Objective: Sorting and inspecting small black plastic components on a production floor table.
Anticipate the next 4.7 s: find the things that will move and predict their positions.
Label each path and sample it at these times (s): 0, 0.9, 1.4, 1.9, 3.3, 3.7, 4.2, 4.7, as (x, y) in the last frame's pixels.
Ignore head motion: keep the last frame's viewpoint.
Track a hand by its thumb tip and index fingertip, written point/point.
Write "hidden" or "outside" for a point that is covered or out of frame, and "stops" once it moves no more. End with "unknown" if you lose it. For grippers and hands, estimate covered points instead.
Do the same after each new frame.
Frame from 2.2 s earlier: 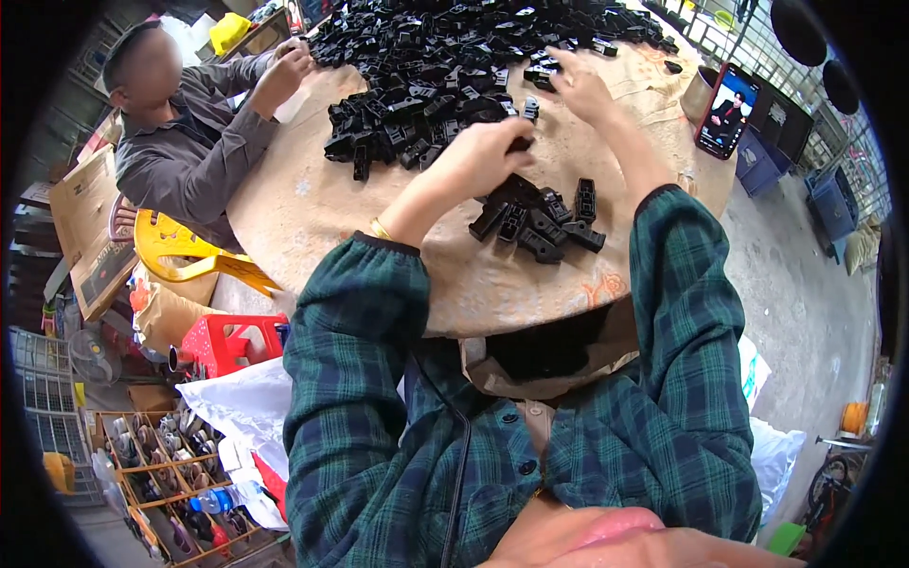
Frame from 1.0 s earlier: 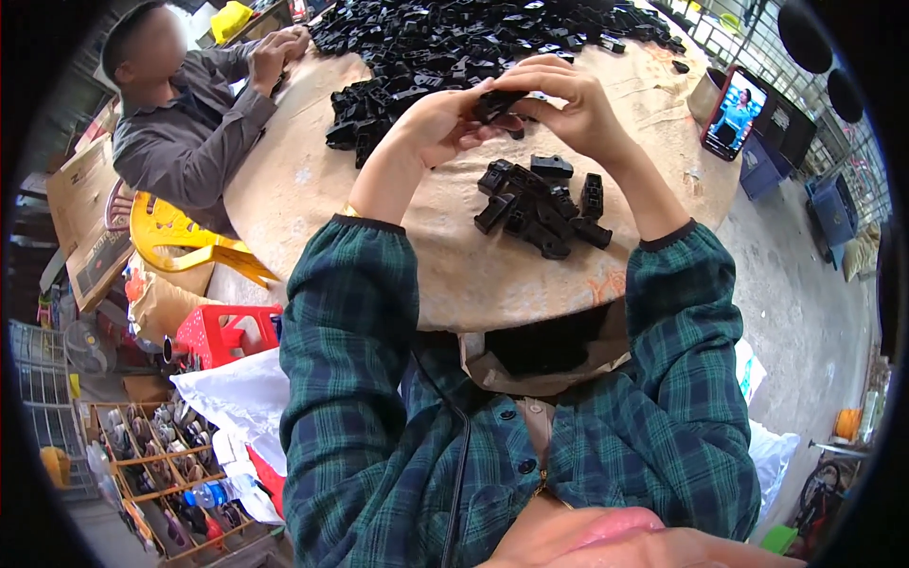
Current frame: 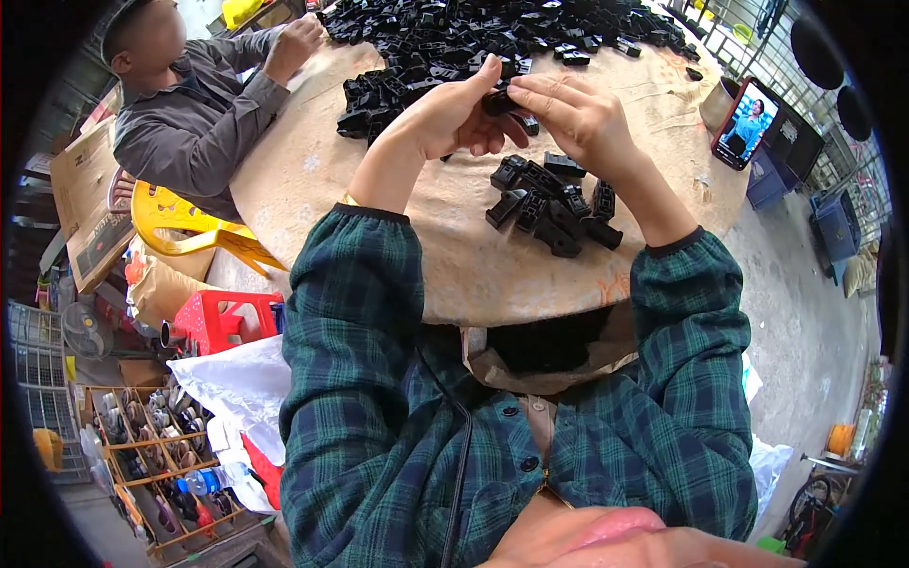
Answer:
black plastic housing: (498, 102) (536, 169) hidden hidden hidden hidden hidden hidden
black plastic housing: (528, 125) (528, 125) (535, 109) (519, 93) (570, 163) (566, 161) hidden hidden
small black plastic insert: hidden (553, 99) (553, 105) (529, 92) hidden hidden hidden hidden
left hand: (493, 53)/(524, 113) (544, 180)/(539, 163) (522, 130)/(530, 111) (526, 115)/(513, 102) (574, 176)/(576, 145) (585, 180)/(581, 146) (540, 130)/(546, 112) (532, 117)/(536, 104)
right hand: (540, 109)/(514, 91) (544, 104)/(546, 81) (554, 106)/(551, 92) (540, 106)/(530, 72) (611, 49)/(623, 29) (571, 41)/(580, 36) (569, 90)/(555, 78) (565, 115)/(564, 100)

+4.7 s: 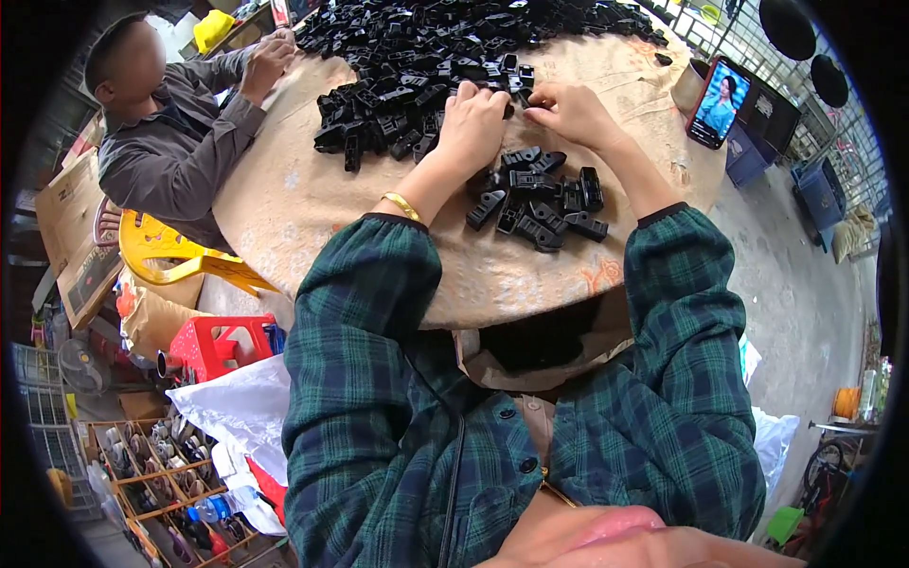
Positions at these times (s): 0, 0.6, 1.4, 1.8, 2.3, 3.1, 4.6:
black plastic housing: (506, 108) (514, 89) (515, 88) (498, 89) (503, 90) (520, 147) (520, 147)
black plastic housing: hidden hidden hidden hidden hidden (488, 95) (507, 92)
left hand: (504, 117)/(507, 103) (504, 92)/(504, 77) (511, 96)/(495, 65) (501, 84)/(486, 64) (487, 69)/(483, 47) (487, 114)/(479, 102) (486, 78)/(501, 81)
right hand: (537, 112)/(535, 97) (531, 77)/(514, 63) (529, 77)/(520, 84) (511, 86)/(500, 82) (523, 79)/(507, 86) (531, 86)/(514, 65) (522, 86)/(506, 70)

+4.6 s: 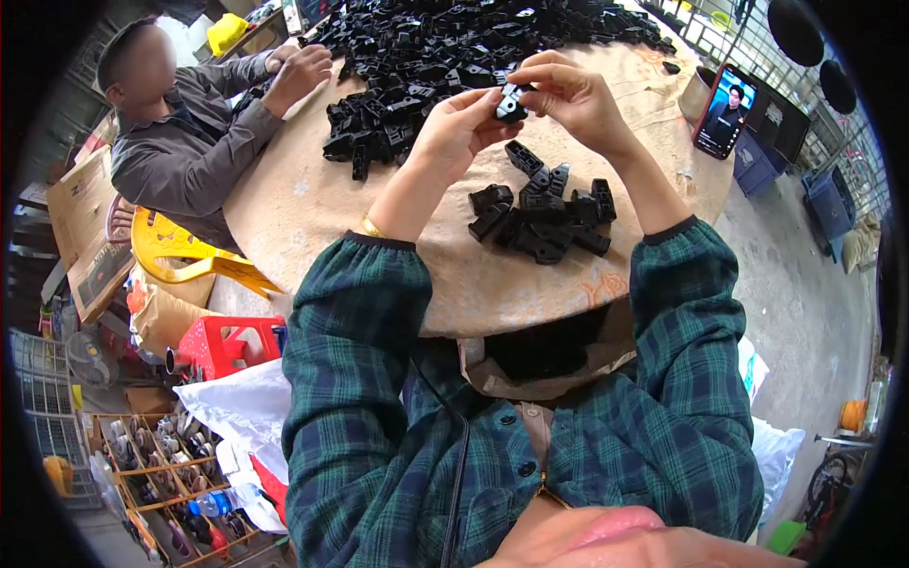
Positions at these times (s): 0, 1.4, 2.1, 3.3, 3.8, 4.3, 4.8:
small black plastic insert: hidden hidden hidden (541, 117) (498, 110) (501, 97) hidden
black plastic housing: hidden hidden hidden hidden (484, 131) (495, 114) (494, 114)
left hand: (490, 89)/(506, 92) (501, 120)/(499, 108) (503, 97)/(508, 94) (445, 85)/(430, 67) (470, 131)/(482, 119) (493, 126)/(497, 103) (490, 127)/(494, 93)
right hand: (526, 98)/(510, 82) (516, 116)/(509, 89) (520, 108)/(514, 90) (552, 128)/(554, 121) (499, 117)/(493, 100) (505, 126)/(495, 93) (505, 124)/(501, 110)

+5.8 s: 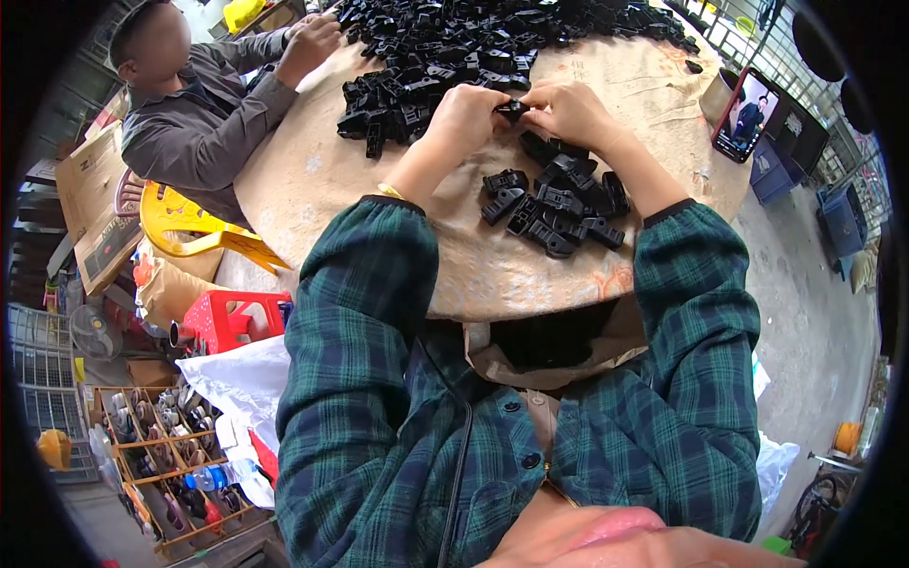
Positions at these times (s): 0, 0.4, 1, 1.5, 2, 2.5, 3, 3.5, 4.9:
black plastic housing: (511, 109) (516, 103) (520, 101) (517, 105) (522, 110) (539, 144) hidden hidden hidden
left hand: (504, 122)/(507, 98) (508, 111)/(514, 93) (514, 114)/(516, 89) (516, 116)/(511, 99) (512, 117)/(511, 111) (525, 143)/(528, 138) (498, 102)/(507, 80) (504, 96)/(506, 79) (484, 59)/(522, 88)
right hand: (526, 116)/(526, 103) (526, 114)/(517, 89) (536, 112)/(522, 90) (533, 109)/(522, 99) (534, 115)/(530, 104) (547, 76)/(539, 66) (522, 101)/(507, 93) (544, 107)/(543, 86) (528, 105)/(516, 70)

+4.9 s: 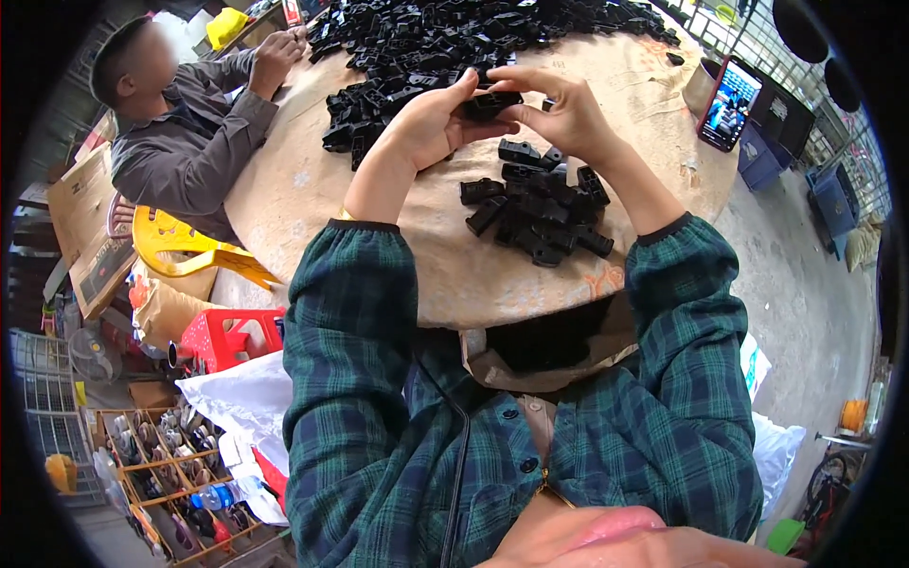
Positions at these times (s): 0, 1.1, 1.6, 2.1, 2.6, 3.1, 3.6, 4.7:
black plastic housing: (490, 104) (504, 117) (518, 152) (518, 152) hidden hidden hidden hidden
small black plastic insert: (548, 104) hidden (550, 98) (547, 104) (520, 96) (492, 90) hidden hidden
black plastic housing: hidden hidden hidden (489, 69) (466, 121) (473, 99) (486, 112) (481, 87)
left hand: (462, 67)/(501, 93) (513, 120)/(523, 104) (514, 100)/(518, 84) (499, 80)/(496, 62) (475, 132)/(466, 116) (469, 86)/(474, 79) (479, 104)/(491, 97) (470, 91)/(472, 77)
right hand: (508, 110)/(494, 76) (522, 81)/(502, 69) (535, 109)/(537, 83) (538, 110)/(534, 101) (477, 128)/(460, 117) (503, 108)/(502, 93) (493, 106)/(497, 102) (495, 90)/(491, 69)

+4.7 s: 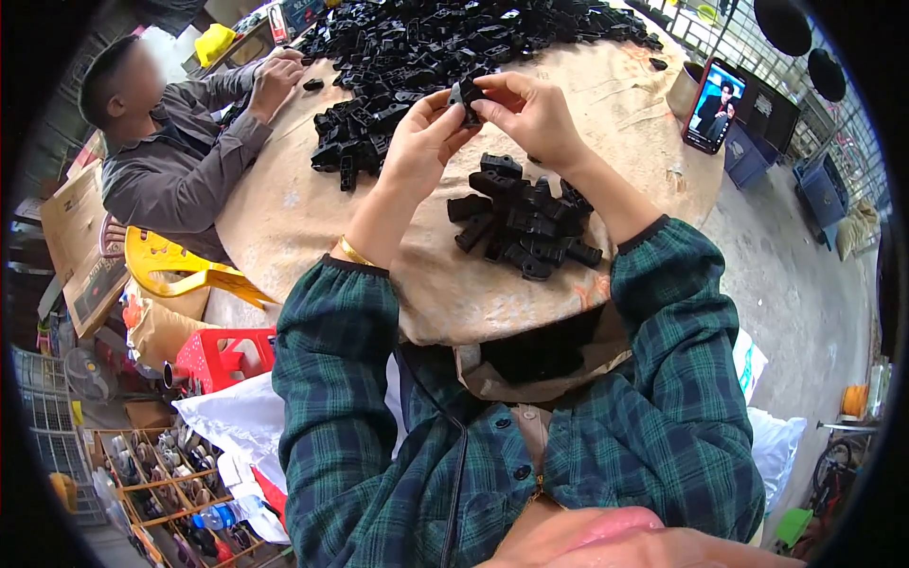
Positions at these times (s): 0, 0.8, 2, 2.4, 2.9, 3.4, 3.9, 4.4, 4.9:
black plastic housing: (467, 102) (451, 112) (481, 105) (471, 93) (472, 102) hidden hidden hidden hidden
black plastic housing: hidden hidden hidden hidden hidden (400, 170) (411, 154) (438, 132) (434, 102)
left hand: (457, 107)/(458, 93) (450, 102)/(460, 100) (469, 114)/(465, 95) (464, 104)/(466, 87) (467, 107)/(461, 89) (429, 90)/(405, 62) (419, 164)/(410, 142) (435, 140)/(437, 125) (446, 110)/(445, 101)
right hand: (481, 106)/(477, 85) (468, 130)/(456, 101) (490, 120)/(478, 96) (484, 112)/(476, 90) (482, 120)/(477, 93) (497, 116)/(495, 92) (503, 93)/(496, 77) (476, 84)/(468, 75) (482, 94)/(487, 68)

